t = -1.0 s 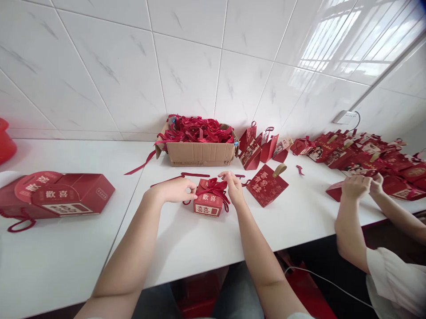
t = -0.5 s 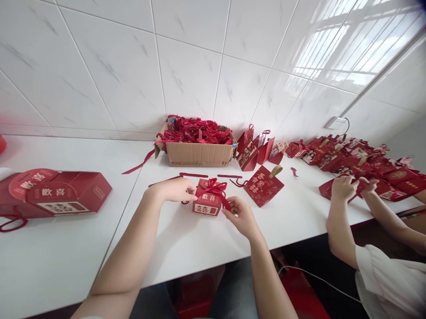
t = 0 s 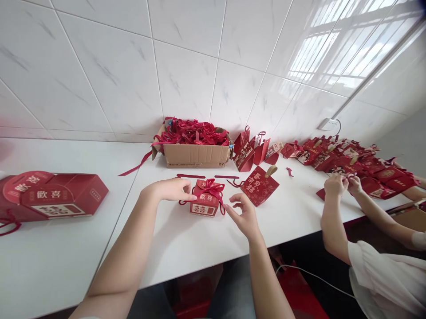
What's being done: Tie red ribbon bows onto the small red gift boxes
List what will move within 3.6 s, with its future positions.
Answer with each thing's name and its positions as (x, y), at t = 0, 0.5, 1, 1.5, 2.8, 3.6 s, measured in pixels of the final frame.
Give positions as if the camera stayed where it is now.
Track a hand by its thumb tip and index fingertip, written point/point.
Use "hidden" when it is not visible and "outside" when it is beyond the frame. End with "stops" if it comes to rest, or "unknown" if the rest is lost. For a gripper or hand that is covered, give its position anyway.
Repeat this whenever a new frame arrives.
left hand: (196, 199)/(188, 194) (207, 197)/(194, 196) (212, 199)/(196, 199) (212, 181)/(211, 183) (195, 184)/(194, 189) (193, 184)/(199, 189)
right hand: (224, 207)/(226, 202) (223, 202)/(223, 204) (226, 203)/(224, 207) (220, 189)/(221, 191) (212, 190)/(213, 191) (210, 187)/(214, 193)

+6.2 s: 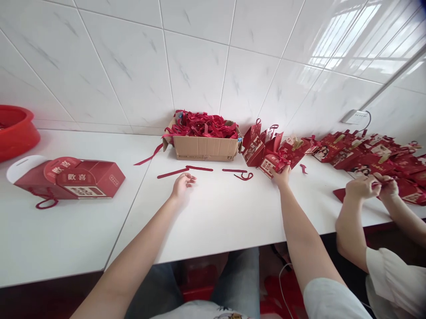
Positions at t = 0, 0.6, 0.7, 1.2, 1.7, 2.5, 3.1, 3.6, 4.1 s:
small red gift box with rounded flaps: (95, 180) (95, 177) (95, 178) (147, 176) (206, 193) stops
long red satin ribbon: hidden hidden hidden hidden hidden hidden (192, 144) (177, 152) (148, 169)
left hand: (189, 179)/(189, 179) (117, 179)/(81, 174) (118, 180)/(61, 178) (150, 181)/(123, 169) (192, 210)/(194, 194) (171, 138)/(169, 143) (198, 147)/(193, 154) unknown
right hand: (269, 168)/(287, 161) (277, 172)/(301, 172) (277, 172)/(300, 172) (277, 174)/(298, 173) (254, 177)/(269, 166) (238, 181)/(241, 170) stops

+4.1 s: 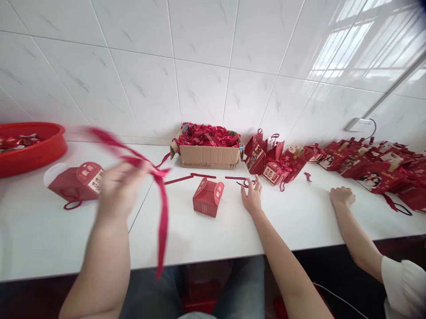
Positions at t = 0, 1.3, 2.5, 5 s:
long red satin ribbon: (157, 175) (175, 255) (185, 237) (223, 202)
left hand: (149, 169)/(155, 174) (110, 237)/(92, 248) (100, 221)/(86, 236) (197, 202)/(197, 208)
right hand: (243, 188)/(245, 180) (245, 278)/(244, 295) (267, 232)/(285, 265) (248, 163)/(243, 160)

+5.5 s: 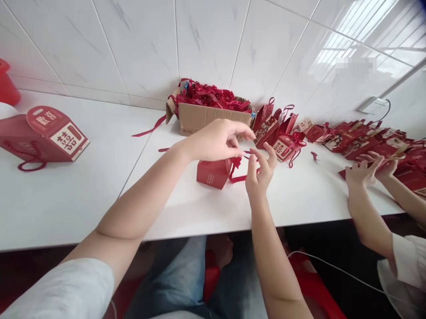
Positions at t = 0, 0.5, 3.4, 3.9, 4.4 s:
long red satin ribbon: (236, 173) (240, 178) (239, 175) (237, 175) (244, 181)
left hand: (246, 153)/(254, 142) (235, 160)/(248, 149) unknown
right hand: (254, 157)/(250, 150) (246, 167)/(240, 170) (247, 165)/(250, 160) (248, 167)/(250, 160) (240, 167)/(233, 154)

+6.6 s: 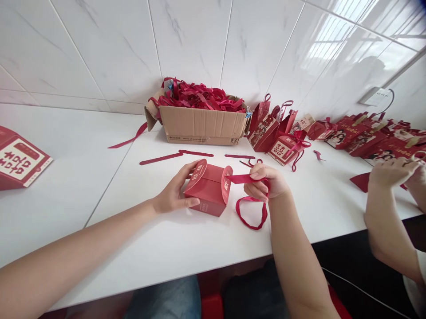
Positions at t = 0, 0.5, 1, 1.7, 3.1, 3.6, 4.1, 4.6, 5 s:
small red gift box with rounded flaps: (209, 188) (209, 189) (209, 194) (214, 194) (221, 194) stops
long red satin ribbon: (252, 203) (251, 203) (250, 206) (240, 184) (249, 192) stops
left hand: (200, 201)/(204, 162) (200, 207)/(203, 162) (222, 169)/(219, 182) (212, 164)/(210, 174) (214, 161)/(221, 155) stops
right hand: (251, 179)/(267, 190) (238, 180)/(253, 193) (229, 179)/(238, 196) (242, 165)/(238, 182) (238, 172)/(238, 181) stops

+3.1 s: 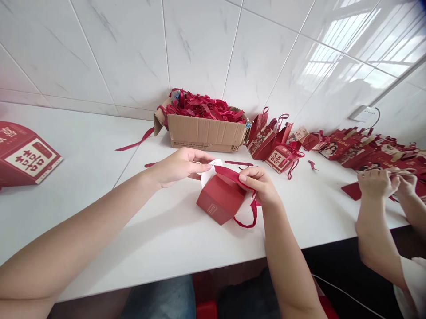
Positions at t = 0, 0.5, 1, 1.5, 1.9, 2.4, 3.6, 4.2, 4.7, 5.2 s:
small red gift box with rounded flaps: (222, 196) (222, 197) (222, 197) (222, 197) (221, 198) (222, 198) (220, 198) (212, 180) (199, 173) (201, 173)
long red satin ribbon: (248, 195) (248, 195) (247, 195) (247, 194) (246, 194) (246, 194) (175, 179) (191, 169) (197, 151) (197, 138)
left hand: (218, 166)/(224, 161) (220, 169)/(225, 163) (219, 169)/(226, 163) (220, 169)/(226, 163) (219, 169)/(226, 162) (221, 166)/(221, 172) (185, 144)/(179, 156) (192, 200)/(196, 184) (187, 162)/(188, 150) (200, 128)/(197, 129)
right hand: (238, 177)/(238, 185) (238, 176)/(239, 184) (239, 176)/(239, 184) (238, 177)/(238, 185) (237, 176)/(238, 185) (235, 177)/(240, 186) (251, 218)/(246, 232) (231, 178)/(233, 164) (222, 155)/(220, 147) (221, 130)/(218, 139)

